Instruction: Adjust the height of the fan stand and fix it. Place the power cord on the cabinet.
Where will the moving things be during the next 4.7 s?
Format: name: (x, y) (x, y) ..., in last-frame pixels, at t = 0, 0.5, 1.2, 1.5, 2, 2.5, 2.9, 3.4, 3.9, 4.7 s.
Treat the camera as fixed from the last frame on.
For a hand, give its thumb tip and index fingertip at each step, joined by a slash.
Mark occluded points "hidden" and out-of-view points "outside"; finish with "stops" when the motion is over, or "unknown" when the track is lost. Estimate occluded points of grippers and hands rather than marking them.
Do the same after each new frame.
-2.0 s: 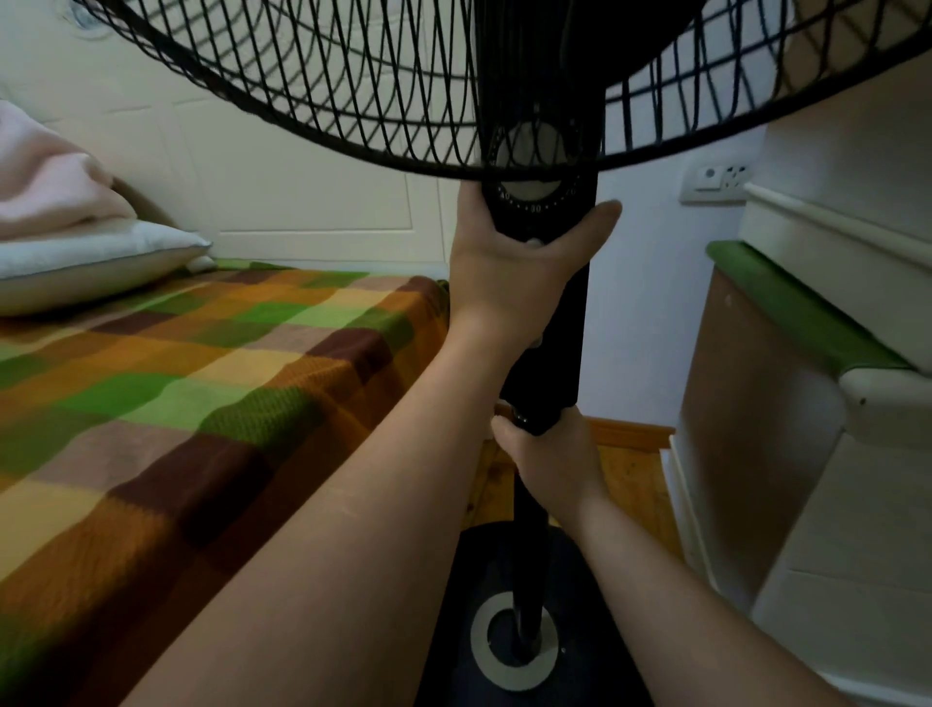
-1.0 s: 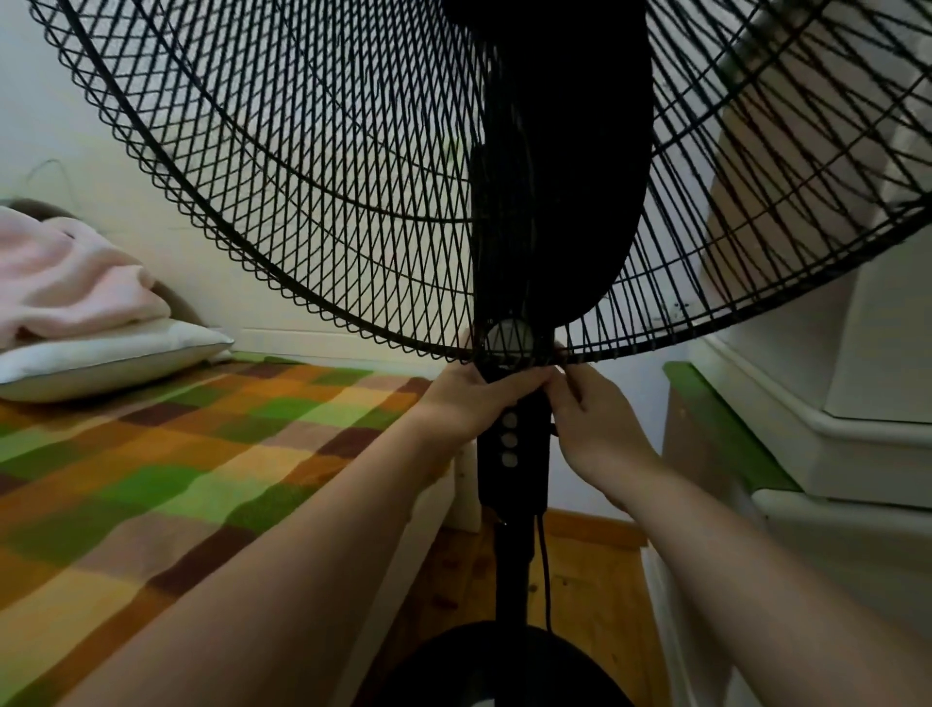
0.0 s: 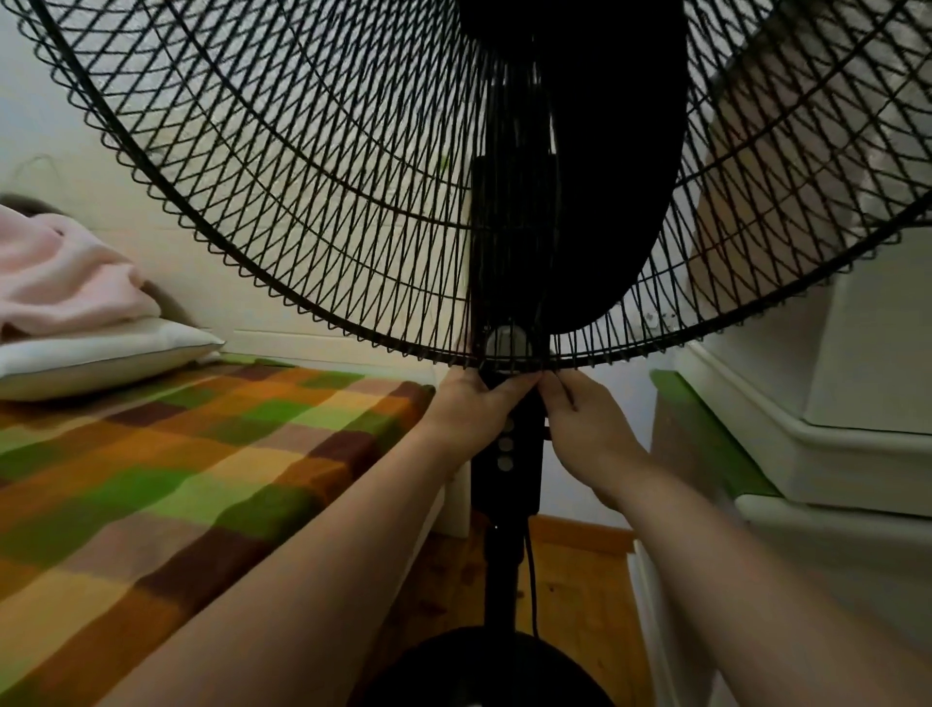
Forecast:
black power cord with plug: (533, 580) (533, 580) (533, 580) (533, 580) (533, 580) (533, 580) (533, 580) (571, 586) (583, 616) (705, 574)
left hand: (533, 361)/(530, 374) (534, 364)/(529, 372) (517, 542)/(496, 488) (527, 547)/(503, 496) (513, 557)/(503, 502) (512, 553)/(504, 504) (512, 550)/(504, 495) (515, 574)/(475, 538) (585, 576)/(608, 581) (589, 576)/(572, 574)
right hand: (544, 367)/(521, 388) (543, 368)/(520, 368) (544, 541)/(543, 493) (544, 526)/(546, 473) (491, 543)/(495, 503) (492, 530)/(491, 500) (490, 531)/(496, 494) (573, 605)/(558, 613) (571, 651)/(563, 654) (712, 586)/(713, 581)

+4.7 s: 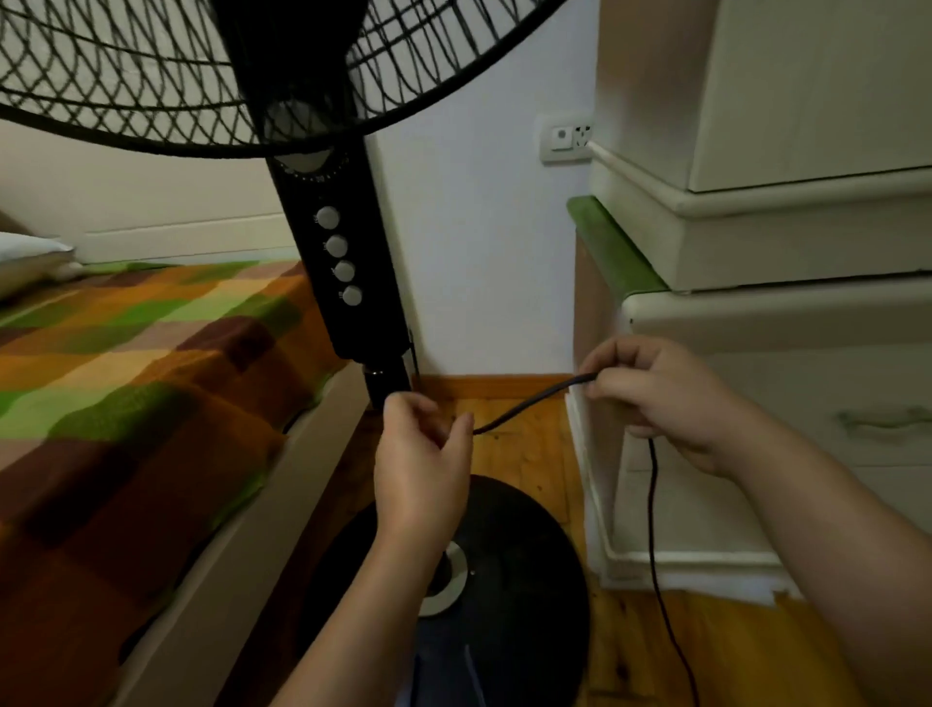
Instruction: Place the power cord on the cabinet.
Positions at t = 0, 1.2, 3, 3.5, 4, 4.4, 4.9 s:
black power cord with plug: (582, 380) outside hidden hidden hidden hidden hidden
left hand: (467, 406)/(445, 407) (728, 249)/(716, 299) unknown
right hand: (590, 391)/(587, 385) (871, 339)/outside unknown

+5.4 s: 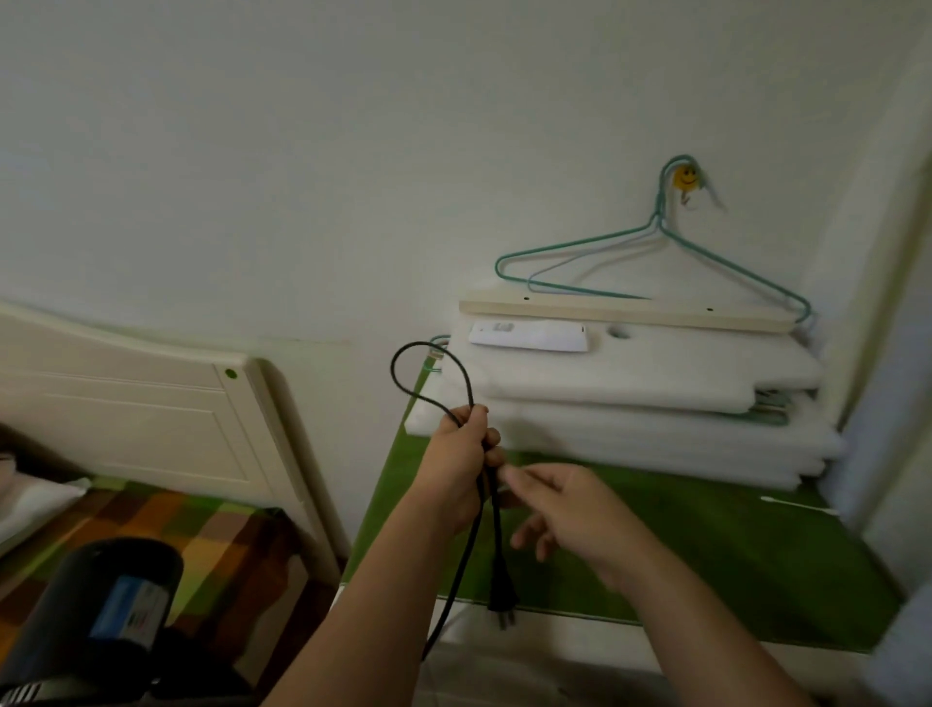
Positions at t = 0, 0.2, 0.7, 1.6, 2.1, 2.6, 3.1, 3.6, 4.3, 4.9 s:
black power cord with plug: (470, 408) (453, 419) (469, 423) (461, 421) (511, 461) (513, 473) (515, 475) (503, 471) (498, 473) (518, 471)
left hand: (482, 409)/(488, 416) (461, 411)/(468, 413) (460, 409)/(470, 415) (486, 487)/(457, 491) (494, 469)/(499, 435) (505, 476)/(494, 442) (504, 476)/(497, 446) (493, 472)/(482, 442) (493, 473)/(482, 443) (516, 482)/(504, 445)
right hand: (504, 472)/(492, 482) (490, 488)/(474, 483) (555, 494)/(554, 498) (621, 487)/(617, 486) (617, 472)/(610, 470) (633, 493)/(631, 468) (683, 496)/(681, 478) (660, 502)/(663, 476) (597, 512)/(580, 487) (558, 518)/(565, 478)

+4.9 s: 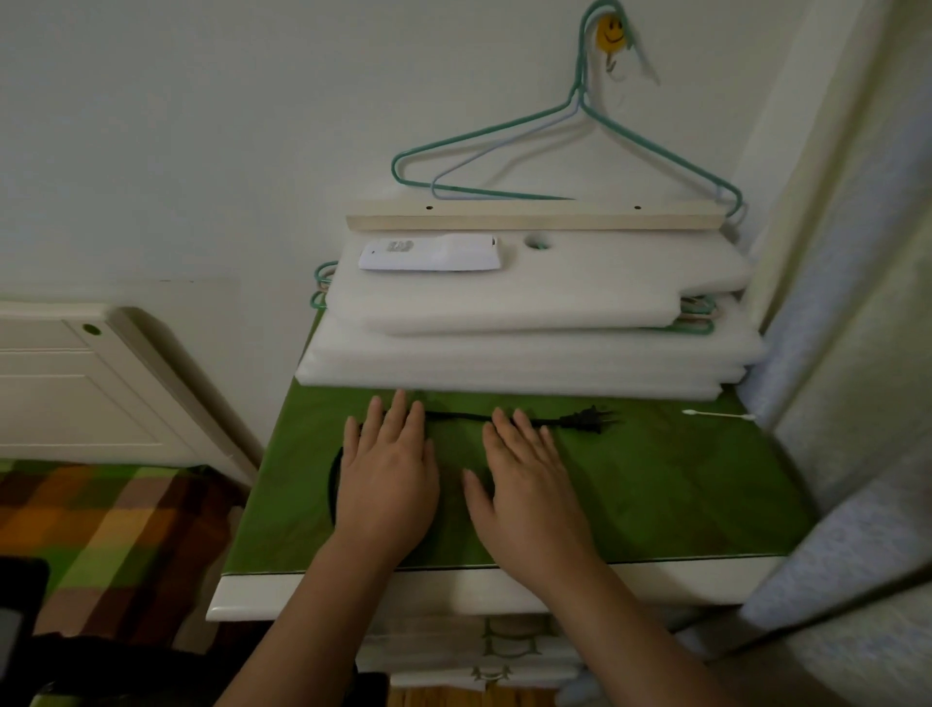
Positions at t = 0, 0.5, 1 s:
black power cord with plug: (430, 415) (383, 413) (383, 413)
left hand: (426, 429)/(412, 387) (453, 452)/(436, 411) (451, 462)/(439, 422)
right hand: (468, 468)/(481, 417) (475, 465)/(476, 415) (474, 479)/(473, 437)

